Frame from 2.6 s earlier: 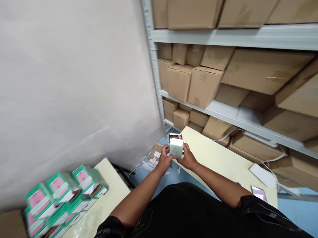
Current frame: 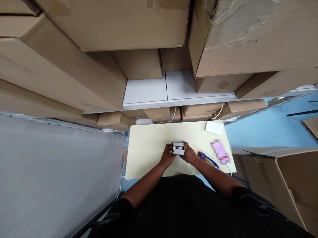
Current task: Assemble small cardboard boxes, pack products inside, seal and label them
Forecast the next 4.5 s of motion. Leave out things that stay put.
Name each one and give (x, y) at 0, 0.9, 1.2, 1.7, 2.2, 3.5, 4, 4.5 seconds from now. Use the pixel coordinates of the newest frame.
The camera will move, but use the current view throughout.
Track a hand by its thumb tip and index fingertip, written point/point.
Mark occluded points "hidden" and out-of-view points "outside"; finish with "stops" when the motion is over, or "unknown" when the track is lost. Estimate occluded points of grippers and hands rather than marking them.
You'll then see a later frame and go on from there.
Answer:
small green and white product box: (178, 149) (178, 149) (178, 152) (177, 150) (179, 149) (180, 146) (179, 138) hidden
left hand: (177, 155)/(173, 146) (173, 151)/(175, 144) (173, 153)/(173, 144) (174, 160)/(174, 143) (178, 155)/(177, 149) (174, 152)/(172, 142) (160, 143)/(161, 131) (157, 126)/(162, 119)
right hand: (180, 153)/(180, 143) (185, 151)/(181, 147) (185, 150)/(181, 147) (184, 159)/(181, 144) (183, 157)/(181, 143) (180, 153)/(179, 140) (180, 155)/(182, 139) (179, 152)/(173, 140)

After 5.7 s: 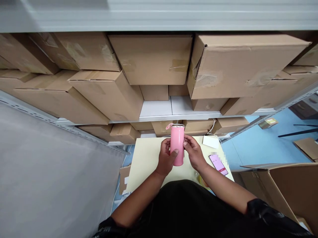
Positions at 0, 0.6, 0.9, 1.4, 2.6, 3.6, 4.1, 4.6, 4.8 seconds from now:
left hand: (178, 150)/(172, 140) (175, 147)/(172, 140) (173, 145)/(173, 140) (172, 146)/(172, 143) (173, 147)/(173, 143) (174, 146)/(174, 142) (174, 145)/(173, 139) (177, 148)/(175, 140) (178, 147)/(176, 138)
right hand: (184, 142)/(182, 135) (183, 144)/(180, 139) (183, 145)/(180, 141) (184, 145)/(180, 141) (184, 146)/(182, 143) (185, 144)/(183, 143) (184, 145)/(184, 144) (184, 145)/(182, 142) (179, 146)/(178, 139)

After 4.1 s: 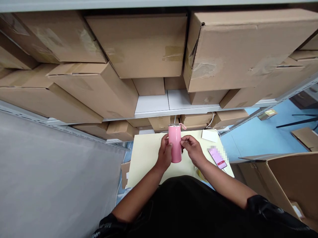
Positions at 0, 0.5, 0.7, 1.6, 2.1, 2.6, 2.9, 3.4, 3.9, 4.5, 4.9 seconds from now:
pink bottle with silver lid: (175, 143) (175, 144) (176, 142) (179, 144) (179, 145) (178, 147) stops
left hand: (171, 142)/(171, 136) (175, 145)/(173, 136) (175, 144)/(173, 134) (173, 148)/(174, 142) (174, 150)/(175, 145) (173, 151)/(175, 145) (173, 152)/(174, 146) (173, 159)/(175, 142) (177, 152)/(176, 142) (176, 147)/(177, 144) (173, 154)/(169, 144)
right hand: (181, 141)/(182, 141) (181, 141)/(180, 138) (177, 143)/(176, 136) (177, 150)/(178, 139) (178, 151)/(180, 141) (181, 152)/(180, 143) (181, 155)/(179, 146) (185, 158)/(181, 147) (184, 152)/(182, 144) (182, 147)/(179, 143) (186, 150)/(184, 145)

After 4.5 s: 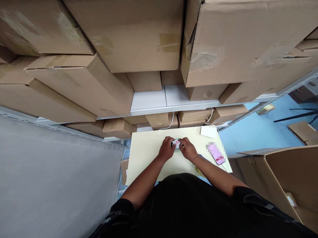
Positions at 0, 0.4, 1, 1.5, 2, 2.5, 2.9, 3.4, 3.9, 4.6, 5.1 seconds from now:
small green and white product box: (176, 144) (177, 146) (179, 148) (166, 145) (141, 140) (138, 139) stops
pink bottle with silver lid: (177, 146) (178, 146) (179, 147) (166, 145) (140, 140) (137, 139) (136, 138) (135, 138) (135, 138) hidden hidden
left hand: (174, 145)/(175, 141) (171, 152)/(168, 142) (175, 154)/(172, 146) (162, 150)/(159, 143) (139, 145)/(137, 139) (138, 144)/(136, 139) (138, 146)/(135, 140) (137, 154)/(135, 150) (151, 158)/(150, 155) (158, 189)/(156, 187) outside
right hand: (181, 145)/(178, 140) (185, 148)/(182, 142) (179, 152)/(178, 146) (167, 149)/(165, 143) (145, 146)/(144, 139) unknown

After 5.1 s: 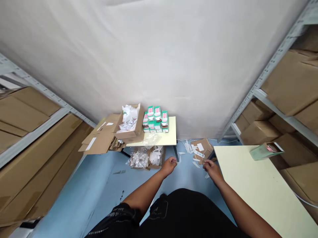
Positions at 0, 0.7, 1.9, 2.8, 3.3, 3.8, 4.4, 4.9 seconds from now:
brown folding cardboard box with white label: (98, 142) (98, 142) (94, 141) (91, 139) (82, 138) (89, 126) (155, 133) (202, 140)
left hand: (177, 163)/(177, 161) (131, 167)/(131, 165) (85, 155)/(85, 152) (82, 152)/(84, 148) (71, 149)/(75, 148) unknown
right hand: (204, 164)/(203, 162) (150, 157)/(152, 156) (104, 146)/(108, 145) (102, 143)/(106, 141) (91, 141)/(93, 138) (95, 134)/(101, 131) (165, 148)/(167, 145) (198, 165)/(200, 166)

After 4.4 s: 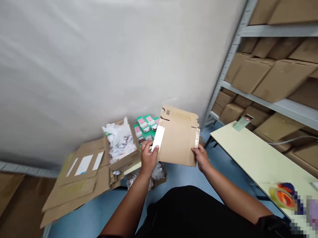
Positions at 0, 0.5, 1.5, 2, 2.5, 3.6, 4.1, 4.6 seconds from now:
brown folding cardboard box with white label: (178, 138) (224, 123) (288, 130) (286, 133) (290, 125) (286, 127) (284, 127) (287, 132)
left hand: (156, 146)/(156, 143) (204, 132)/(207, 129) (250, 131)/(259, 132) (255, 128)/(253, 129) unknown
right hand: (192, 148)/(191, 146) (220, 151)/(220, 152) (301, 147)/(304, 151) unknown

